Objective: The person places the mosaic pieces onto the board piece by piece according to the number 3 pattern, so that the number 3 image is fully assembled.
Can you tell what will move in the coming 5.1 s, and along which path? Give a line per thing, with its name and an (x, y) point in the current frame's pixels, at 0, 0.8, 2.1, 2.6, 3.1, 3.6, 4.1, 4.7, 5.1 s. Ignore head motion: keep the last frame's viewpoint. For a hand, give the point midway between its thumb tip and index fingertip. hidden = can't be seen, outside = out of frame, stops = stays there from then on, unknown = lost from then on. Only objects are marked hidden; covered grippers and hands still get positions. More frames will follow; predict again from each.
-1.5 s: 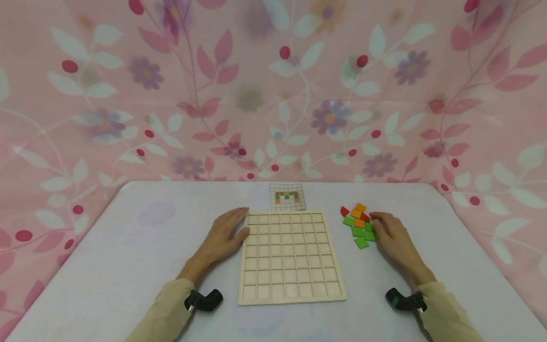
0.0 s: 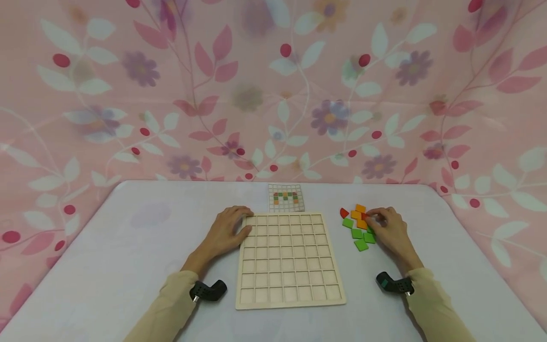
red quarter-circle mosaic piece: (364, 217) (366, 217) (366, 216) (367, 212) (357, 213) (345, 215) (334, 219) (327, 223) (324, 225)
right hand: (367, 218) (368, 217) (367, 218) (368, 215) (357, 216) (345, 219) (335, 223) (327, 227) (323, 229)

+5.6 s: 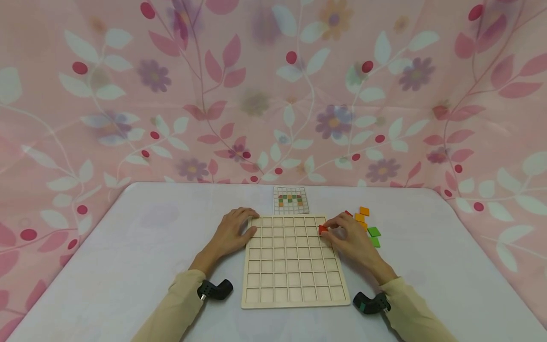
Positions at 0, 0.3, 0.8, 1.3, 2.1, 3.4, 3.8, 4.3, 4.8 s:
red quarter-circle mosaic piece: (322, 229) (321, 230) (316, 235) (316, 237) stops
right hand: (322, 234) (320, 235) (315, 240) (314, 241) stops

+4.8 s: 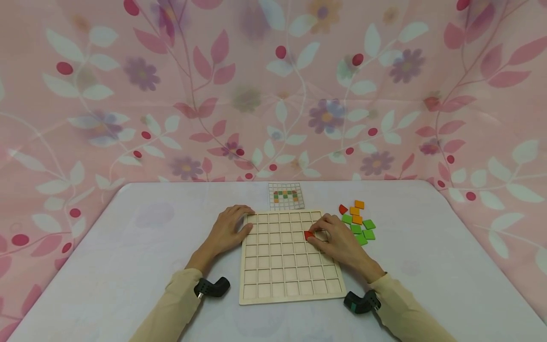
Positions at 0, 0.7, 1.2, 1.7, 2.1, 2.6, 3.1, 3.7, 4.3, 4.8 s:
right hand: (307, 240) (307, 239) (308, 238) (316, 231) (329, 225) (337, 223) (346, 219) (357, 216) (364, 218) (369, 221)

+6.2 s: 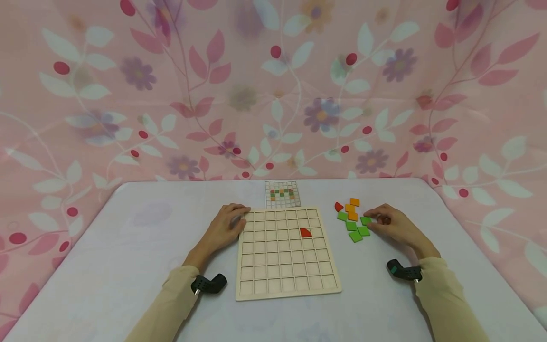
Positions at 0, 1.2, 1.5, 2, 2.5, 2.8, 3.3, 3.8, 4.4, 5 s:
green square mosaic piece: (366, 220) (365, 218) (363, 217) (361, 217) (355, 218) (350, 219) (340, 223) (331, 228) (323, 233) (317, 239)
right hand: (365, 223) (364, 220) (363, 220) (361, 220) (354, 220) (349, 223) (339, 227) (332, 233) (323, 238) (316, 243)

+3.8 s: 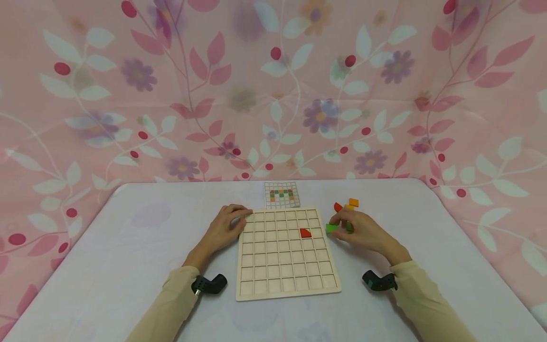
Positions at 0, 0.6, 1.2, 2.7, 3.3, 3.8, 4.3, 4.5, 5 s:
green square mosaic piece: (331, 228) (323, 233) (317, 239) (309, 244) stops
right hand: (332, 233) (322, 238) (316, 243) (307, 248) stops

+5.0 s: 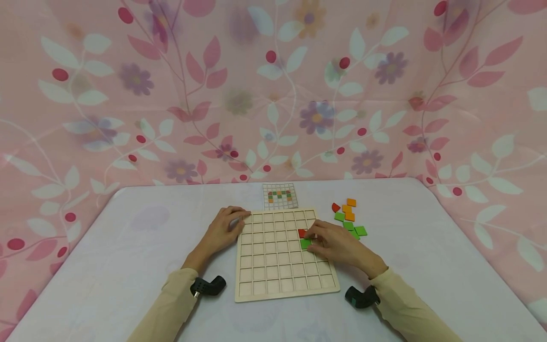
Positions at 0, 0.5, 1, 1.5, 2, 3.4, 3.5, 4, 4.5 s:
right hand: (305, 248) (307, 244) (319, 231) (330, 226) (341, 220) (352, 220) stops

